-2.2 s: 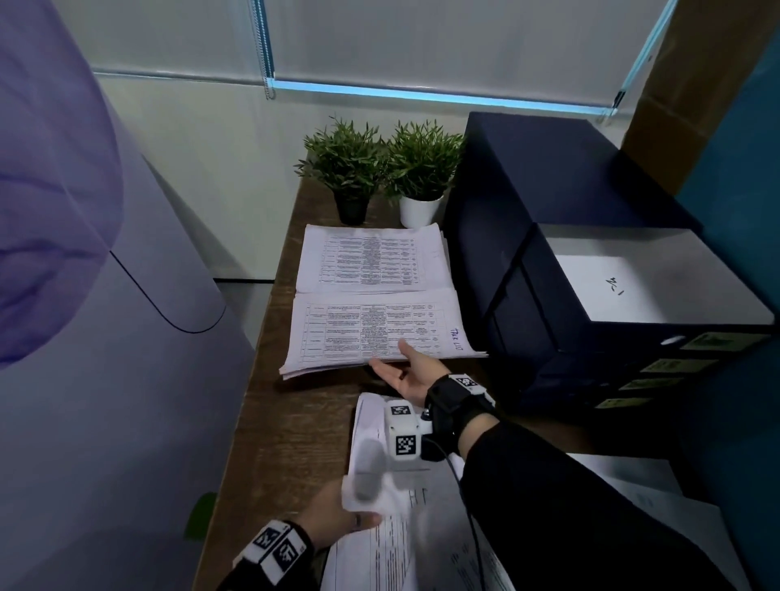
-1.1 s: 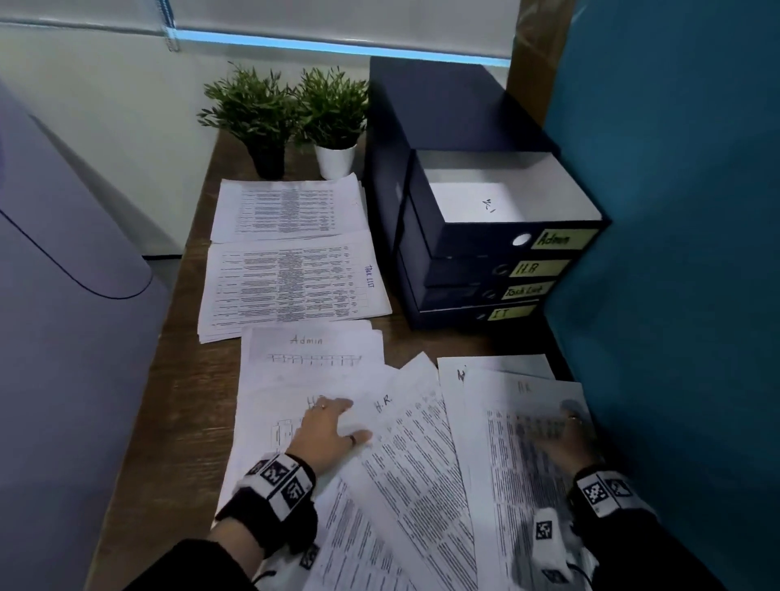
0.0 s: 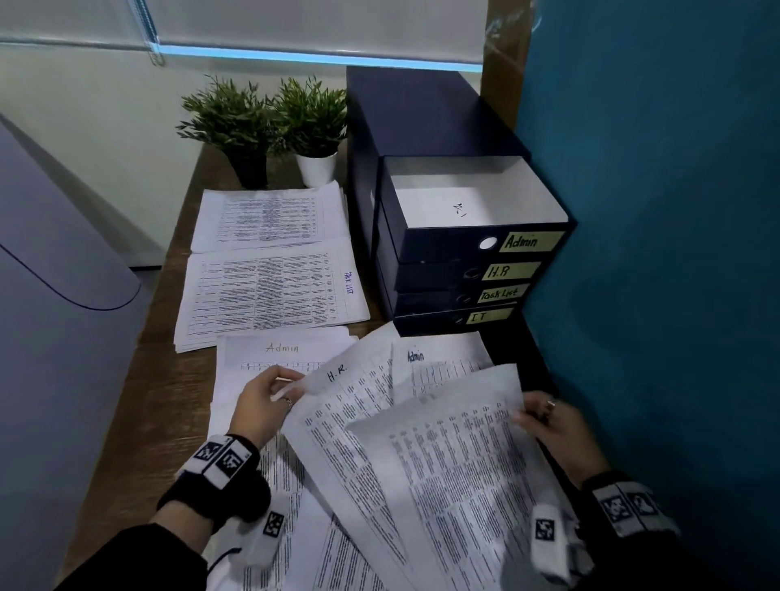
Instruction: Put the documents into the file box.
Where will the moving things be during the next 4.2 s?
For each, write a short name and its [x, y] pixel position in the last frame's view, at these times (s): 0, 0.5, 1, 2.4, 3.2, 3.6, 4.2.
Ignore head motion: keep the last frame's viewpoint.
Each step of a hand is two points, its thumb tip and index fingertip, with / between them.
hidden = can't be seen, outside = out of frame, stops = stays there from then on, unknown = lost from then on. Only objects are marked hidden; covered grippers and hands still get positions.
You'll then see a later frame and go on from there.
printed sheets headed HR: [451, 481] [422, 479] [357, 424] [443, 498] [409, 506] [515, 474] [465, 455]
left hand: [300, 389]/[301, 383] [296, 393]/[300, 391] [232, 313]/[248, 324] [295, 417]/[293, 408] [245, 387]/[247, 370] [295, 370]/[299, 366] [300, 347]/[305, 336]
right hand: [511, 417]/[505, 410] [474, 420]/[478, 417] [421, 329]/[418, 326] [475, 461]/[483, 442] [448, 444]/[447, 445] [545, 407]/[535, 396] [510, 374]/[501, 370]

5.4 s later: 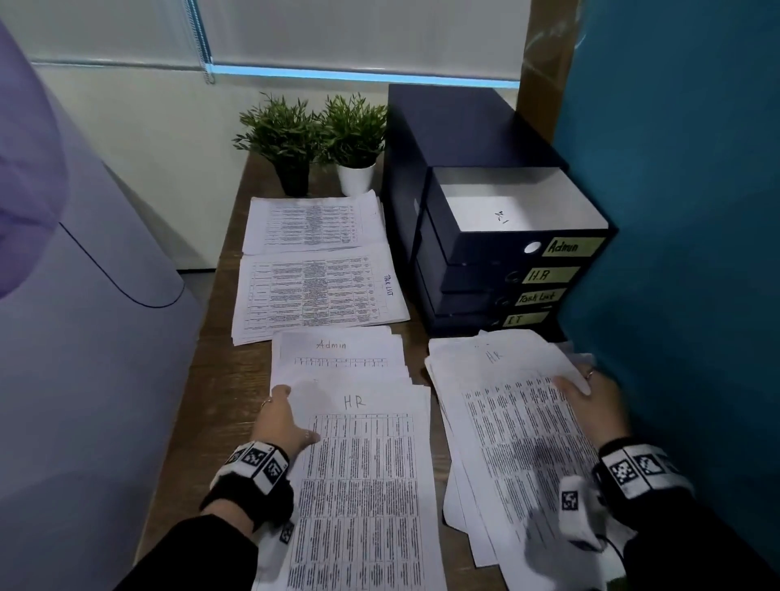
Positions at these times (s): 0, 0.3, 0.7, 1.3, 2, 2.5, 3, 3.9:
printed sheets headed HR: [530, 457] [527, 438] [422, 482] [477, 490] [453, 483] [546, 449] [521, 438] [495, 456]
left hand: [321, 438]/[290, 392] [312, 408]/[300, 408] [327, 371]/[336, 379] [324, 435]/[295, 390] [369, 366]/[361, 367] [338, 416]/[336, 373] [331, 431]/[343, 375] [329, 422]/[332, 402]
right hand: [557, 376]/[559, 372] [565, 346]/[560, 344] [450, 414]/[456, 387] [508, 434]/[507, 418] [471, 419]/[487, 418] [564, 381]/[562, 366] [537, 362]/[534, 347] [507, 398]/[501, 395]

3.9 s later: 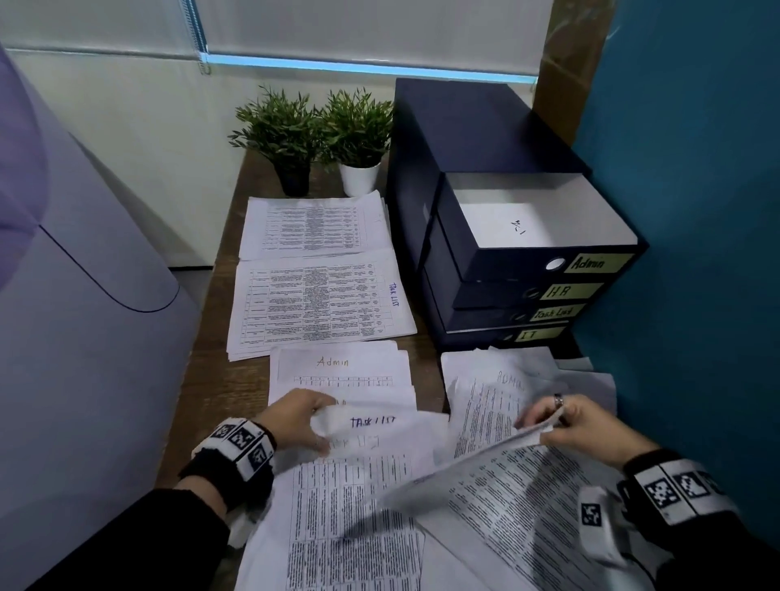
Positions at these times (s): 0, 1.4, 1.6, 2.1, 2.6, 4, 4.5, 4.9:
printed sheets headed HR: [518, 506] [491, 505] [496, 495] [417, 423] [354, 331] [426, 465] [392, 412] [352, 297]
printed sheets headed Task List: [353, 506] [426, 454] stops
left hand: [331, 452]/[334, 431] [284, 426]/[290, 418] [221, 353]/[228, 343] [106, 227]/[119, 255] [247, 285]/[241, 233] [308, 424]/[309, 409] [205, 280]/[221, 273] [185, 211]/[190, 181]
right hand: [532, 441]/[522, 432] [494, 437]/[498, 416] [495, 428]/[498, 408] [468, 319]/[458, 301] [417, 269]/[429, 245] [460, 424]/[464, 426] [431, 373]/[433, 360] [409, 259]/[416, 254]

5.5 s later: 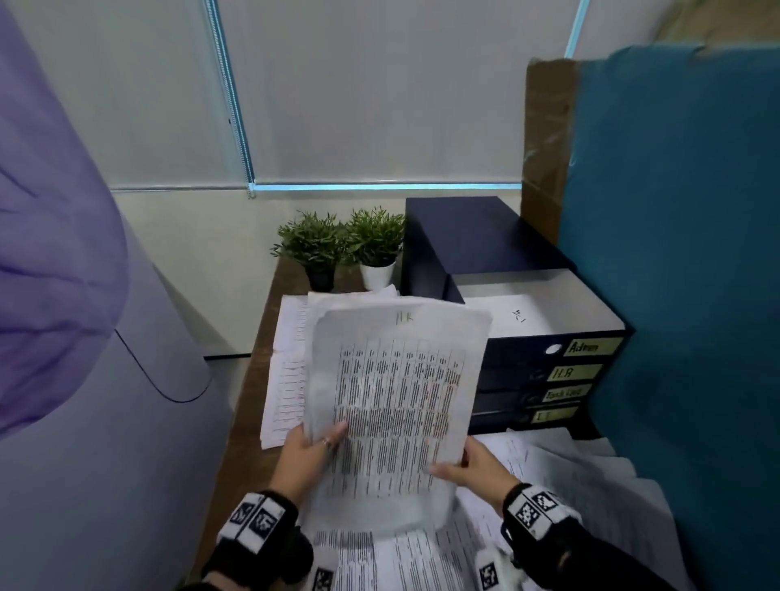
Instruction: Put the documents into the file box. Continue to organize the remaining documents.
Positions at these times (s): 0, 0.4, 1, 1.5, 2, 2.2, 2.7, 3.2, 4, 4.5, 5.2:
printed sheets headed HR: [392, 417] [438, 243] [485, 234] stops
printed sheets headed Admin: [364, 532] [364, 532] [364, 532] [364, 532] [364, 532] [364, 532] [364, 532] [364, 532] [374, 554] [393, 564] [399, 550]
left hand: [346, 422]/[349, 422] [392, 275]/[367, 243] [487, 345]/[488, 313] [439, 396]/[438, 373] [510, 555]/[496, 516] [538, 577]/[519, 527] [459, 531]/[464, 527] [423, 543]/[428, 536] [423, 484]/[404, 452] [335, 516]/[343, 512] [318, 514]/[315, 497]
right hand: [425, 471]/[427, 442] [506, 307]/[498, 302] [535, 264]/[529, 257] [548, 257]/[564, 240] [608, 522]/[608, 567] [592, 555]/[602, 526] [576, 544]/[579, 536] [553, 571]/[550, 554] [596, 488]/[596, 477] [552, 541]/[563, 529] [474, 490]/[481, 485]

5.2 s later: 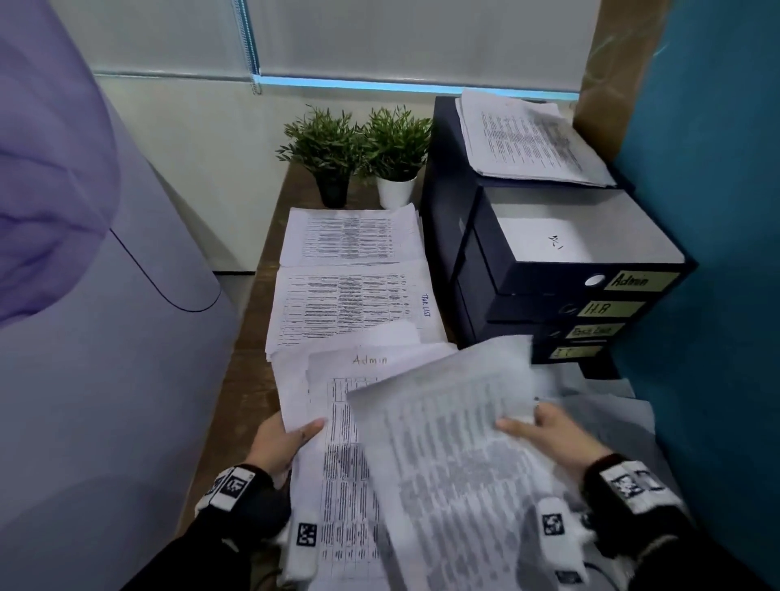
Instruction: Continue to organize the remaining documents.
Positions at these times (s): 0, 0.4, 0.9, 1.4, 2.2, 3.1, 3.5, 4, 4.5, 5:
printed sheets headed Admin: [402, 469] [420, 475] [414, 482] [397, 446] [389, 386] [333, 491] [330, 488] [324, 464] stops
printed sheets headed Task List: [597, 493] [597, 493] [597, 493] [597, 493] [597, 493] [597, 493] [597, 493] [585, 515] [595, 514] [555, 509]
left hand: [321, 427]/[319, 411] [294, 414]/[301, 404] [305, 412]/[313, 396] [356, 428]/[342, 370] [337, 390]/[338, 368] [244, 494]/[267, 436] [307, 481]/[303, 431] [460, 443]/[450, 411] [485, 471]/[490, 444] [466, 455]/[455, 441]
right hand: [487, 420]/[492, 415] [485, 428]/[507, 407] [470, 442]/[481, 436] [444, 406]/[458, 383] [430, 396]/[434, 380] [391, 468]/[403, 471] [387, 466]/[394, 463] [586, 460]/[593, 461] [578, 482]/[636, 442] [604, 474]/[601, 453]

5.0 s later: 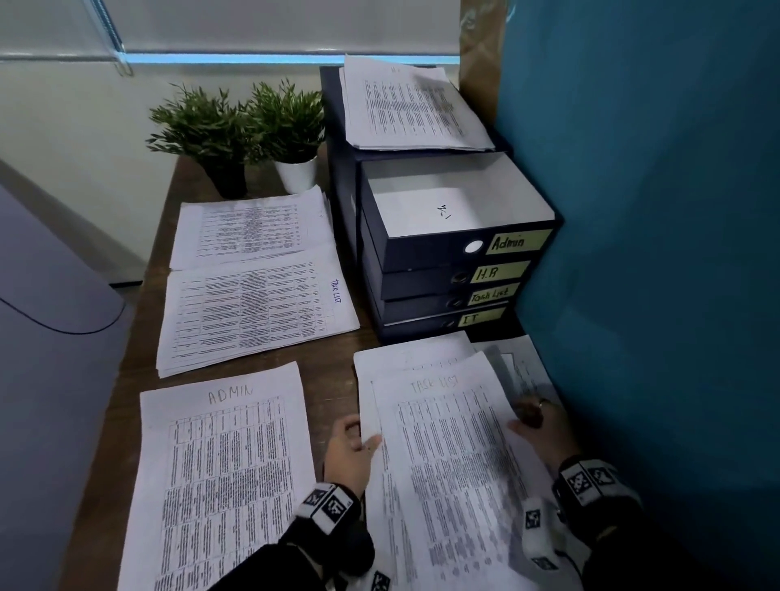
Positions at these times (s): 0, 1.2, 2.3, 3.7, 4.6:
printed sheets headed Task List: [453, 475] [475, 506] [477, 485] [449, 367] [242, 321]
left hand: [378, 437]/[367, 425] [407, 409]/[399, 398] [430, 437]/[429, 418] [412, 351]/[400, 326] [224, 432]/[207, 397]
right hand: [509, 428]/[508, 409] [497, 437]/[501, 426] [508, 444]/[510, 429] [526, 352]/[529, 330] [359, 314]/[360, 323]

